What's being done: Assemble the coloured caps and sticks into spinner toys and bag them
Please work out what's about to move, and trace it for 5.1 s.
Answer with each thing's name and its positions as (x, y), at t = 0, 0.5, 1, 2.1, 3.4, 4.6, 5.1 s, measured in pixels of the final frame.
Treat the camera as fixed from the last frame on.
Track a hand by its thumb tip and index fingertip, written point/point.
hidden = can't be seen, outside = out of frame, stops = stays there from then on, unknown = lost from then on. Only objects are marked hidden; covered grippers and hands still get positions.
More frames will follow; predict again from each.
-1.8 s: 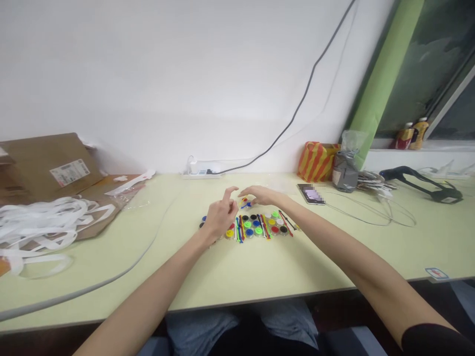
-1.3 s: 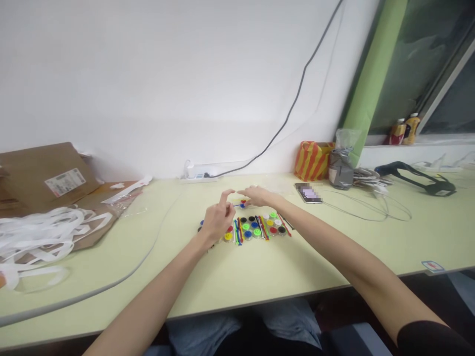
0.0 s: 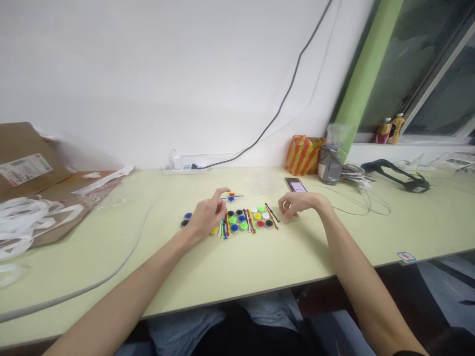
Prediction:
yellow cap: (286, 218) (266, 199) (239, 205) (229, 202) (219, 196) (240, 207) (243, 202)
yellow stick: (270, 216) (270, 216) (270, 216) (270, 216) (233, 183) (239, 188) (243, 183)
left hand: (224, 205)/(231, 194) (231, 207)/(235, 197) (239, 211)/(238, 207) (230, 207)/(223, 211) (220, 196)/(219, 194) (239, 214)/(239, 214) (243, 207)/(244, 206)
right hand: (286, 222)/(286, 217) (264, 203)/(267, 200) (243, 205)/(247, 201) (269, 209)/(271, 211) (231, 186)/(230, 186) (237, 198)/(238, 196) (241, 190)/(241, 190)

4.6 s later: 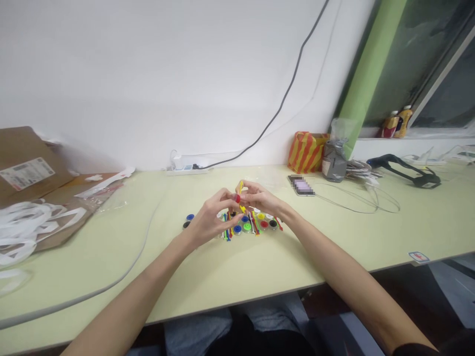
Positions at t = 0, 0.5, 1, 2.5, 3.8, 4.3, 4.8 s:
yellow cap: (243, 208) (246, 202) (246, 205) (236, 202) (236, 202) (231, 197) (233, 200)
yellow stick: (241, 188) (245, 183) (243, 185) (286, 194) (276, 198) (240, 191) (236, 196)
red cap: (237, 199) (242, 195) (240, 198) (283, 203) hidden hidden (283, 206)
left hand: (241, 215)/(241, 215) (245, 208)/(247, 207) (243, 211)/(245, 209) (233, 207)/(237, 203) (236, 208)/(236, 201) stops
right hand: (240, 199)/(240, 196) (244, 190)/(243, 190) (247, 188)/(248, 188) (283, 207)/(283, 203) (270, 207)/(277, 206) (238, 195)/(242, 194) (233, 202)/(239, 200)

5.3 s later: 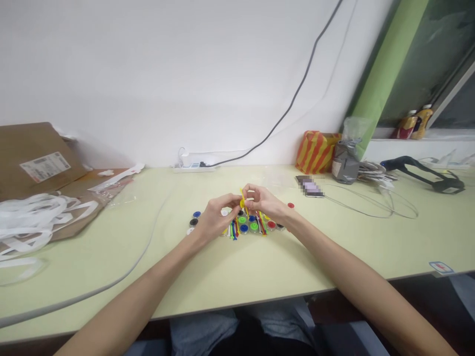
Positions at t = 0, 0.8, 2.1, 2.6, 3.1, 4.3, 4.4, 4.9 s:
yellow cap: (242, 203) hidden (241, 191) stops
red cap: (291, 206) (291, 206) (291, 206) (291, 206) (290, 205) (268, 187) (268, 192) (265, 193)
left hand: (242, 207)/(248, 203) (215, 194)/(222, 180) (234, 196)/(230, 205) (232, 197)/(229, 205) (234, 198)/(234, 205) (243, 212)/(266, 203) (246, 213)/(269, 204) (246, 210)/(256, 206)
right hand: (242, 205)/(248, 199) (242, 186)/(239, 187) (282, 206)/(283, 207) (285, 204)/(290, 206) (287, 207)/(291, 210) (267, 187)/(267, 184) (265, 192)/(264, 189) (263, 195)/(262, 194)

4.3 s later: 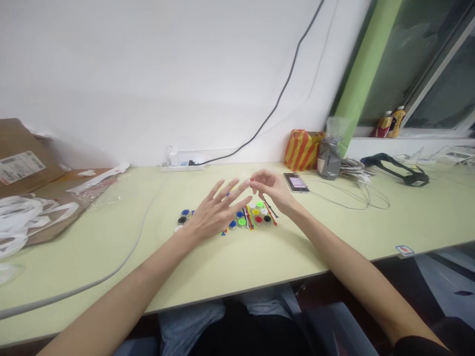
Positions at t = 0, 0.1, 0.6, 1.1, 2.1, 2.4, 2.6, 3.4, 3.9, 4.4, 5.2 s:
red cap: (252, 184) (250, 188) (248, 190) (236, 201) (234, 202) stops
left hand: (231, 210)/(252, 199) (234, 211)/(255, 201) (233, 208)/(243, 203) (237, 207)/(237, 202) stops
right hand: (251, 185)/(253, 181) (249, 189)/(250, 186) (249, 192)/(248, 192) (250, 195)/(254, 197) (271, 213)/(278, 215) (272, 213)/(279, 213) (269, 205)/(274, 207) (262, 217)/(262, 216) (261, 219)/(263, 218) (265, 218)/(263, 219) (265, 217)/(263, 218)

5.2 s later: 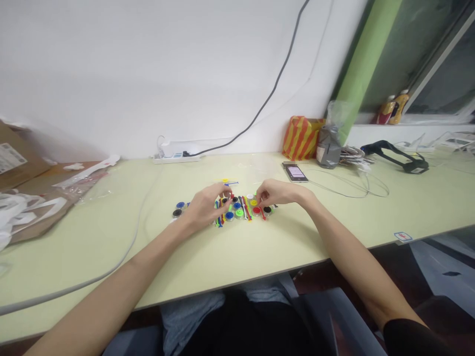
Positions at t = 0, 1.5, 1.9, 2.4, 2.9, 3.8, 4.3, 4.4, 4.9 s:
red cap: (230, 196) (225, 188) (223, 186) (220, 185) (225, 186) (225, 185) (221, 184) (222, 186) (225, 186)
red stick: (262, 209) (227, 185) (220, 182) (220, 181) (223, 182) (223, 182) (220, 183) (222, 183) (225, 184)
left hand: (231, 201)/(234, 195) (227, 192)/(225, 192) (227, 188)/(224, 190) (221, 184)/(227, 191) (226, 187)/(230, 195) (225, 187)/(225, 197) (224, 189)/(222, 189) (228, 195)/(227, 196) (225, 193)/(223, 191)
right hand: (262, 208)/(260, 209) (227, 187)/(229, 185) (225, 185)/(224, 184) (224, 190)/(219, 182) (226, 187)/(223, 185) (225, 186)/(222, 187) (226, 180)/(224, 180) (223, 185)/(225, 191) (226, 186)/(226, 189)

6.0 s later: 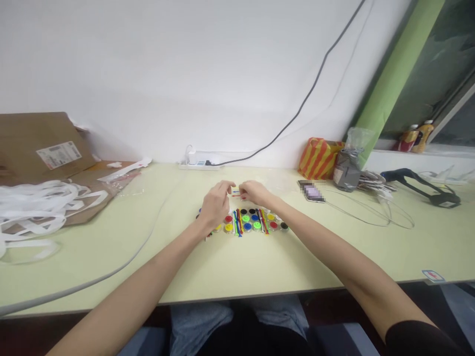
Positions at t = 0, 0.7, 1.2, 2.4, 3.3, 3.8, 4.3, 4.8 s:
green cap: hidden (274, 208) (274, 208) (247, 203) (242, 199) (242, 201) (245, 202) (246, 206)
green stick: hidden (282, 216) (282, 216) hidden (283, 211) (281, 208) (276, 200) (259, 202)
left hand: (223, 198)/(236, 188) (228, 202)/(240, 204) (231, 205)/(235, 212) (252, 207)/(255, 201) (246, 203)/(246, 199) (246, 206)/(249, 201) (248, 208)/(249, 202) (252, 211)/(248, 207)
right hand: (244, 197)/(243, 198) (272, 201)/(270, 203) (277, 205)/(276, 204) (254, 200)/(251, 201) (284, 209)/(283, 210) (285, 216)/(283, 216) (283, 206)/(280, 207) (263, 202)/(262, 205)

